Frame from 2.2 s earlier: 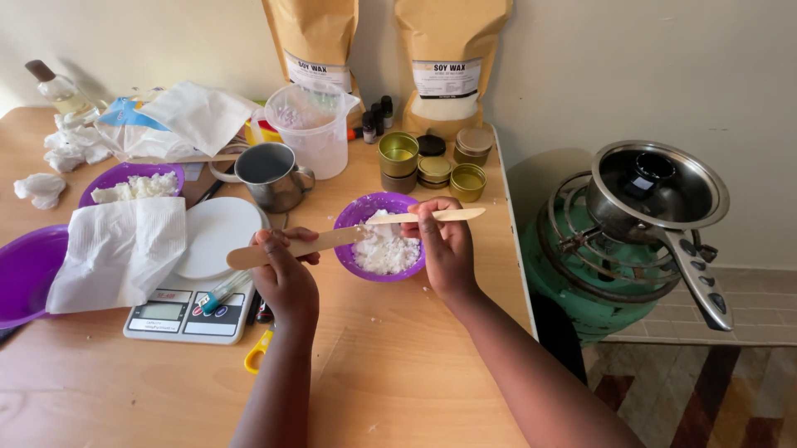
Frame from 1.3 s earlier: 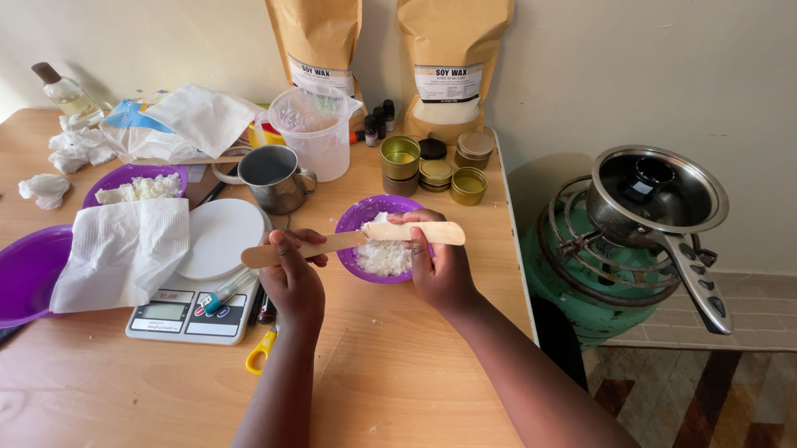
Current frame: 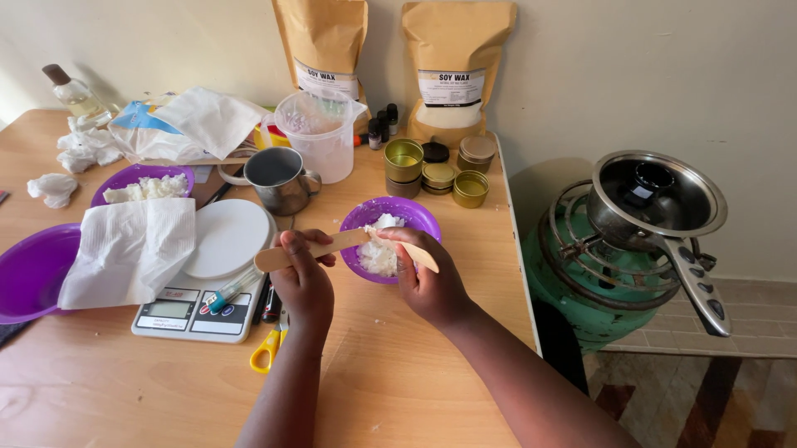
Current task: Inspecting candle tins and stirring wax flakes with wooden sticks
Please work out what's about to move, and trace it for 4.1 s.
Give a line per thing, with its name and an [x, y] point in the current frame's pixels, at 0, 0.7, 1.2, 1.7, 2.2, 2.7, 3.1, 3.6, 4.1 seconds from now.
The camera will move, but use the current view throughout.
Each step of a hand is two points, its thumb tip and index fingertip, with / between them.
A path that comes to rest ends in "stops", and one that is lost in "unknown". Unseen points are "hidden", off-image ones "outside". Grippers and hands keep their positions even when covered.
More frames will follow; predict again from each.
flat wooden stick: [402, 246] [417, 239] [418, 242] [416, 245] [424, 241] [427, 231] [434, 232] [421, 245] [407, 249]
left hand: [284, 235]/[309, 248] [288, 235]/[311, 249] [282, 234]/[306, 248] [289, 235]/[312, 249] [285, 235]/[308, 248] [289, 230]/[304, 225] [279, 224]/[312, 241] [293, 234]/[305, 252] [293, 238]/[304, 258]
right hand: [397, 245]/[385, 233] [413, 234]/[402, 222] [413, 238]/[400, 227] [414, 242]/[396, 230] [420, 236]/[408, 224] [428, 228]/[419, 219] [438, 229]/[427, 224] [425, 247]/[412, 245] [400, 253]/[391, 249]

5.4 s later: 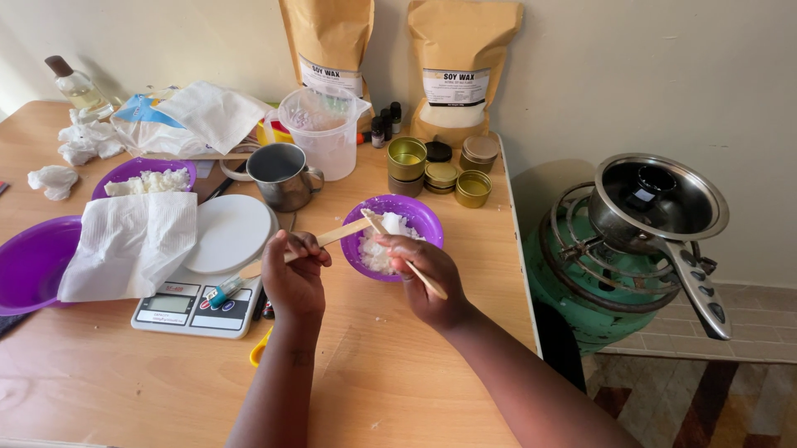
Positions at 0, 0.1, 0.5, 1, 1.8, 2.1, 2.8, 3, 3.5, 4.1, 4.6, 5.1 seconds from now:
flat wooden stick: [311, 245] [313, 245] [309, 240] [312, 238] [314, 236] [327, 238] [322, 235] [327, 238] [320, 238] [313, 235] [317, 236] [321, 238]
flat wooden stick: [405, 255] [411, 248] [403, 255] [409, 253] [408, 251] [404, 252] [410, 252] [412, 251] [413, 250] [409, 262] [420, 245] [405, 246]
left hand: [280, 235]/[298, 257] [282, 233]/[299, 255] [243, 229]/[296, 240] [240, 235]/[300, 236] [237, 233]/[302, 240] [271, 222]/[320, 244] [273, 222]/[311, 242] [276, 221]/[316, 245] [277, 220]/[316, 245] [254, 227]/[303, 235] [259, 225]/[309, 234] [252, 226]/[306, 241]
right hand: [390, 261]/[384, 255] [402, 248]/[393, 244] [390, 268]/[381, 260] [399, 260]/[392, 256] [390, 259]/[393, 262] [386, 259]/[386, 260] [395, 251]/[394, 256] [397, 249]/[396, 254] [398, 251]/[397, 254] [390, 261]/[391, 267] [412, 240]/[403, 242] [388, 253]/[388, 254]

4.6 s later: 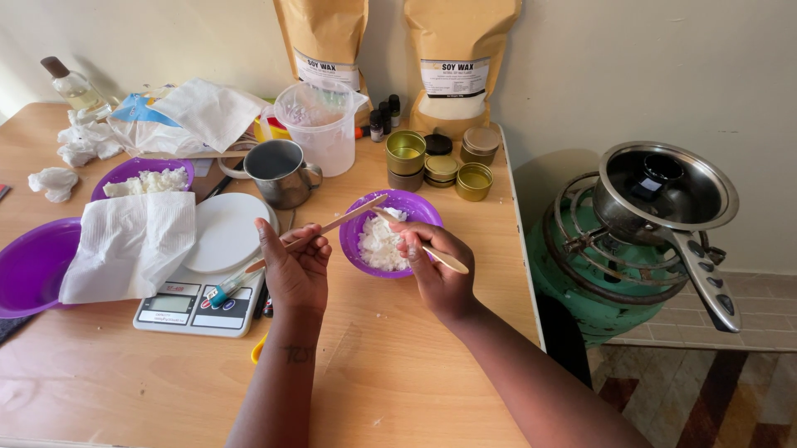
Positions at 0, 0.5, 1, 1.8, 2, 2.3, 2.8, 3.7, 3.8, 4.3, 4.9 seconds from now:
flat wooden stick: [316, 233] [320, 235] [323, 230] [334, 233] [333, 234] [317, 237] [319, 230] [334, 229] [331, 230] [321, 232] [316, 232]
flat wooden stick: [420, 241] [405, 243] [409, 249] [409, 254] [409, 254] [410, 253] [440, 235] [426, 243] [427, 243] [399, 254] [396, 262]
left hand: [256, 223]/[307, 231] [250, 225]/[305, 238] [275, 219]/[315, 236] [287, 216]/[328, 240] [294, 217]/[334, 240] [285, 216]/[326, 237] [260, 220]/[305, 235] [284, 219]/[327, 232] [288, 217]/[330, 232] [268, 219]/[311, 235] [254, 224]/[300, 235]
right hand: [412, 236]/[403, 238] [387, 250]/[387, 251] [392, 250]/[388, 248] [389, 252]/[388, 256] [388, 253]/[387, 255] [391, 256]/[391, 256] [431, 230]/[435, 237] [411, 239]/[421, 251] [414, 240]/[423, 251] [394, 257]/[381, 248] [386, 258]/[367, 255]

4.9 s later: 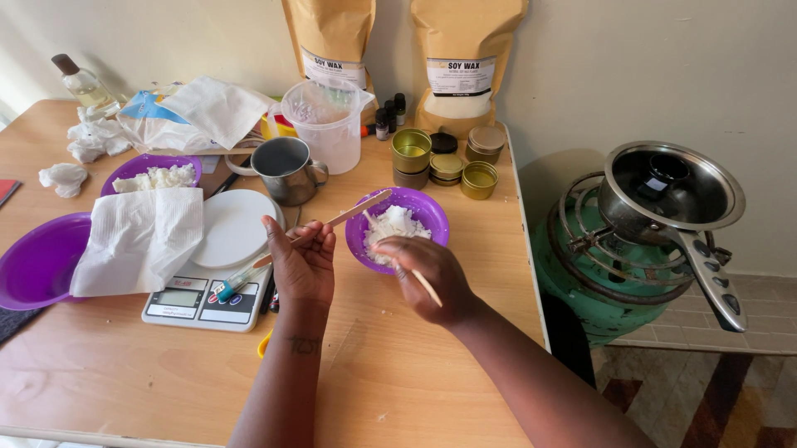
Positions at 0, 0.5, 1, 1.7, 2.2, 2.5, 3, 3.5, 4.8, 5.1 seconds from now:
flat wooden stick: [402, 259] [422, 242] [427, 242] [437, 224] [440, 225] [443, 225] [438, 231] [419, 222] [412, 249] [413, 251]
left hand: [262, 221]/[306, 232] [260, 221]/[304, 232] [263, 220]/[308, 233] [265, 219]/[309, 238] [261, 220]/[304, 234] [254, 223]/[299, 237] [273, 216]/[315, 235] [265, 220]/[308, 235] [279, 215]/[321, 237] [266, 219]/[309, 235]
right hand: [392, 255]/[374, 252] [414, 241]/[391, 229] [420, 244]/[404, 231] [428, 222]/[430, 229] [438, 223]/[436, 232] [443, 222]/[442, 231] [438, 228]/[438, 239] [415, 224]/[408, 217] [402, 254]/[396, 257] [403, 255]/[397, 261]

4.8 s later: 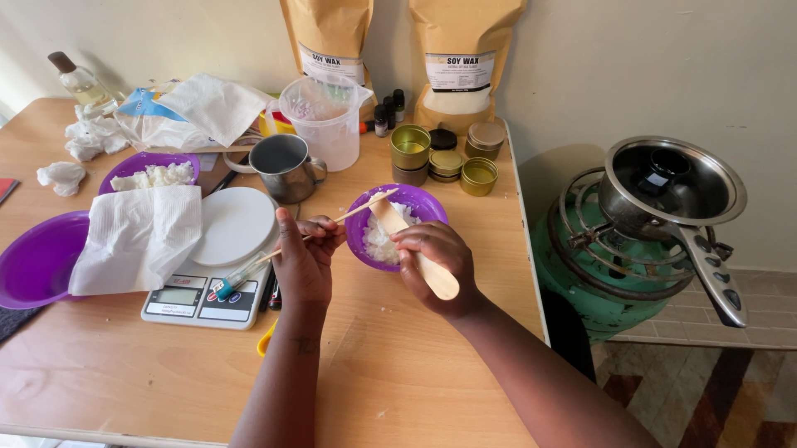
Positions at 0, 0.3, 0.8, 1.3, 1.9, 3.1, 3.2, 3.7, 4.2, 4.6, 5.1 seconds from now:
flat wooden stick: [327, 225] [324, 222] [334, 228] [328, 225] [318, 227] [321, 221] [317, 224] [311, 223] [321, 253] [333, 248] [325, 240]
flat wooden stick: [412, 245] [413, 247] [404, 243] [409, 260] [411, 241] [448, 213] [451, 210] [458, 195] [466, 215] [448, 212] [469, 208]
left hand: [278, 212]/[321, 234] [265, 216]/[309, 232] [281, 213]/[325, 235] [274, 209]/[317, 229] [266, 212]/[308, 229] [259, 215]/[301, 230] [260, 215]/[300, 230] [248, 219]/[295, 234] [301, 250]/[328, 247] [329, 235]/[344, 233] [283, 224]/[322, 228]
right hand: [402, 251]/[396, 253] [402, 252]/[396, 257] [401, 256]/[384, 262] [405, 270]/[390, 286] [407, 251]/[398, 261] [454, 218]/[464, 217] [457, 216]/[467, 218] [458, 200]/[480, 185] [476, 211]/[474, 182] [453, 203]/[442, 183] [484, 195]/[475, 183]

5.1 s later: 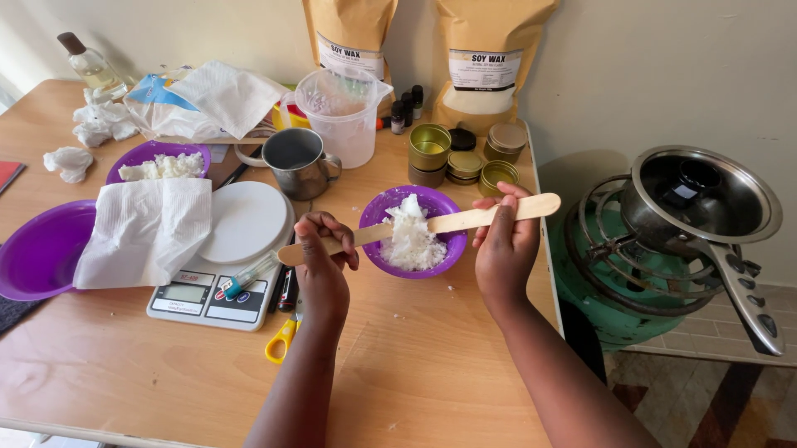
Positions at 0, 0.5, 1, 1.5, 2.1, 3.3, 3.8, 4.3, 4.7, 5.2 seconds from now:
flat wooden stick: [339, 243] [335, 257] [337, 257] [322, 250] [314, 247] [330, 255] stops
flat wooden stick: [491, 215] [478, 228] [471, 227] [487, 222] [489, 220] [464, 236] [460, 241] [439, 263] [466, 235] [465, 225]
left hand: [296, 225]/[336, 229] [308, 256]/[347, 245] [318, 233]/[357, 245] [271, 226]/[333, 233] [245, 237]/[312, 227] [302, 240]/[348, 245] [302, 237]/[347, 245] [305, 236]/[351, 250] [306, 243]/[351, 252] [314, 234]/[356, 254]
right hand: [508, 202]/[498, 189] [479, 219]/[487, 176] [476, 215]/[470, 181] [496, 203]/[487, 186] [506, 207]/[503, 179] [461, 233]/[455, 232] [457, 238]/[448, 234] [427, 257]/[419, 252] [476, 241]/[461, 213] [470, 221]/[458, 196]

